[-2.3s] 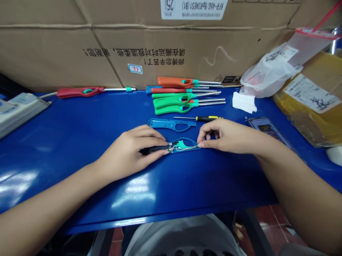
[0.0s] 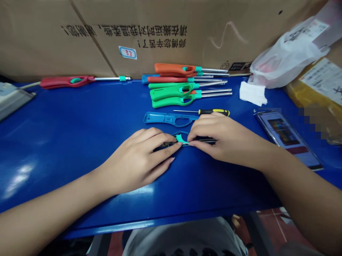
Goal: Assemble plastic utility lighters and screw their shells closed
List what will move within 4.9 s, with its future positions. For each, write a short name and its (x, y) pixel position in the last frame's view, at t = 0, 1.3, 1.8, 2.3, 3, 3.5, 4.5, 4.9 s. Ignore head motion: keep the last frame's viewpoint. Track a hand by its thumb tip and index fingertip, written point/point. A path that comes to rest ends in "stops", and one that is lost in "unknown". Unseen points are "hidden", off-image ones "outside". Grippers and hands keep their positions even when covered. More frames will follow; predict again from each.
blue lighter body with mechanism and metal nozzle: (178, 141) (179, 141) (179, 140) (178, 140) (179, 139) (180, 141) (172, 143) (173, 144)
left hand: (171, 158)/(183, 147) (171, 158)/(184, 148) (172, 158)/(183, 148) (172, 158)/(183, 147) (171, 159)/(183, 148) (172, 159)/(184, 150) (153, 143)/(159, 139) (151, 128)/(153, 122)
right hand: (192, 142)/(192, 148) (190, 141)/(190, 146) (195, 140)/(189, 144) (197, 140)/(198, 143) (198, 138)/(200, 140) (199, 141)/(204, 144) (198, 135)/(200, 138) (192, 128)/(186, 128)

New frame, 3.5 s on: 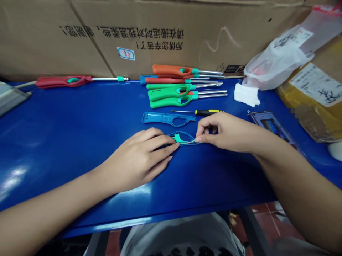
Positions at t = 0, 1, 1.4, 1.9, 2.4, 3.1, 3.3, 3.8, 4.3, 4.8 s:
blue lighter body with mechanism and metal nozzle: (177, 139) (170, 141) (170, 143) (170, 143) (170, 143) (170, 141) (171, 140) stops
blue lighter shell cover: (167, 119) (167, 119) (166, 120) (169, 125) (177, 126) (163, 122) (159, 126) stops
left hand: (169, 158)/(182, 148) (152, 142)/(157, 138) (149, 127)/(151, 121) (145, 117)/(146, 122) (158, 136)/(160, 112) (143, 126)/(156, 115) (145, 135)/(162, 120) (163, 152)/(178, 146) stops
right hand: (195, 140)/(200, 143) (194, 134)/(196, 137) (189, 127)/(183, 128) (189, 131)/(182, 114) (195, 136)/(190, 122) (187, 142)/(178, 132) (187, 142)/(184, 143) (186, 139)/(183, 141) (190, 140)/(184, 143) (187, 139)/(185, 144)

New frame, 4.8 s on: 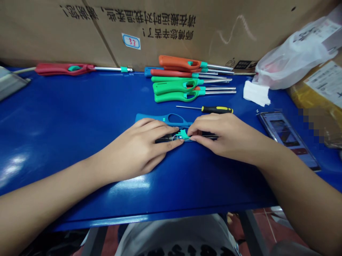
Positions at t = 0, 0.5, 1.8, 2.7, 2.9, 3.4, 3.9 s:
left hand: (168, 150)/(184, 143) (171, 151)/(185, 142) (171, 153)/(186, 144) (172, 153)/(187, 143) (172, 153)/(186, 143) (173, 153)/(186, 143) (161, 131)/(171, 124)
right hand: (194, 136)/(191, 141) (193, 137)/(191, 143) (205, 137)/(203, 141) (203, 136)/(203, 142) stops

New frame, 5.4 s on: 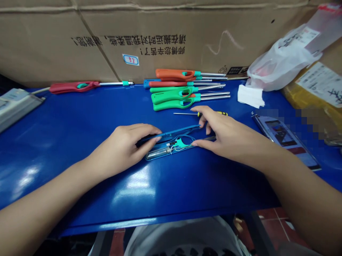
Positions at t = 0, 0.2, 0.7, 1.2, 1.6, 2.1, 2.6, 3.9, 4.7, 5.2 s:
blue lighter body with mechanism and metal nozzle: (174, 146) (174, 145) (179, 146) (176, 147) (177, 146) (176, 146) (175, 147) (173, 145) (173, 136) (170, 133)
blue lighter shell cover: (171, 134) (171, 130) (171, 144) (170, 142) (173, 138) (174, 142) (173, 143) (172, 140) (172, 131) (170, 129)
left hand: (160, 141)/(162, 136) (153, 135)/(160, 130) (163, 160)/(174, 141) (157, 153)/(171, 140) (158, 153)/(170, 136) (159, 156)/(172, 144) (160, 155)/(169, 144) (162, 151)/(167, 139) (164, 135)/(165, 129) (158, 133)/(165, 124)
right hand: (194, 142)/(190, 113) (194, 142)/(190, 113) (194, 141)/(189, 116) (195, 141)/(190, 121) (198, 134)/(196, 133) (201, 140)/(199, 144) (202, 140)/(201, 144) (196, 142)/(198, 139) (189, 133)/(185, 130) (184, 138)/(174, 125)

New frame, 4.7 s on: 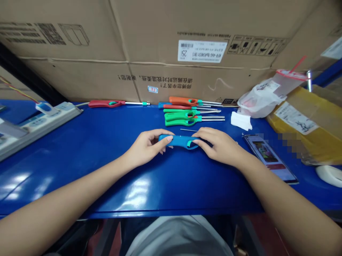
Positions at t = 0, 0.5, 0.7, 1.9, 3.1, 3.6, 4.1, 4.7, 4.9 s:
blue lighter shell cover: (180, 141) (180, 138) (178, 140) (178, 136) (180, 143) (182, 144) (183, 145) stops
black and yellow screwdriver: (192, 130) (192, 130) (192, 130) (192, 130) (192, 130) (204, 131) (243, 107) (260, 105) (254, 107)
left hand: (177, 142)/(176, 139) (176, 139)/(178, 134) (175, 142)/(178, 137) (166, 125)/(170, 130) (172, 141)/(176, 138) (171, 146)/(172, 140) (173, 151)/(173, 144) stops
right hand: (193, 142)/(190, 141) (190, 145)/(183, 136) (191, 147)/(182, 138) (191, 144)/(194, 140) (188, 143)/(186, 142) (213, 133)/(208, 129) (245, 96)/(247, 103) (253, 97)/(260, 104) (245, 103)/(253, 108)

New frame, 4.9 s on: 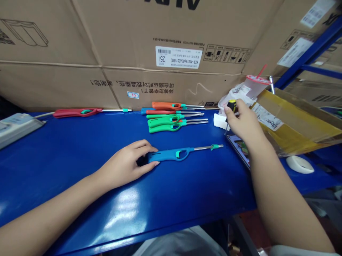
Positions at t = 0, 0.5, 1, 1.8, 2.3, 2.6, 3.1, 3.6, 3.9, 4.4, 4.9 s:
black and yellow screwdriver: (231, 111) (227, 112) (223, 112) (233, 110) (206, 112) (181, 120) (184, 126) (182, 129) (183, 128) (180, 130) (176, 133)
tiny metal screw: hidden hidden hidden (220, 131) (174, 137) (149, 149) (156, 151) (157, 153) (157, 153) (157, 155) (157, 157)
left hand: (159, 162)/(159, 154) (159, 162)/(159, 154) (159, 162)/(159, 153) (159, 163)/(159, 154) (163, 166)/(162, 151) (159, 155)/(159, 142) (157, 154)/(158, 153) (156, 155)/(157, 155) (156, 156)/(157, 156) (157, 158)/(158, 159) (157, 161)/(159, 161)
right hand: (223, 108)/(230, 111) (225, 101)/(228, 105) (222, 101)/(226, 106) (229, 104)/(235, 107) (221, 91)/(216, 102) (194, 101)/(189, 111) (195, 111)/(190, 120) (195, 113)/(189, 121) (194, 113)/(189, 121) (192, 115)/(188, 122) (188, 119)/(184, 122)

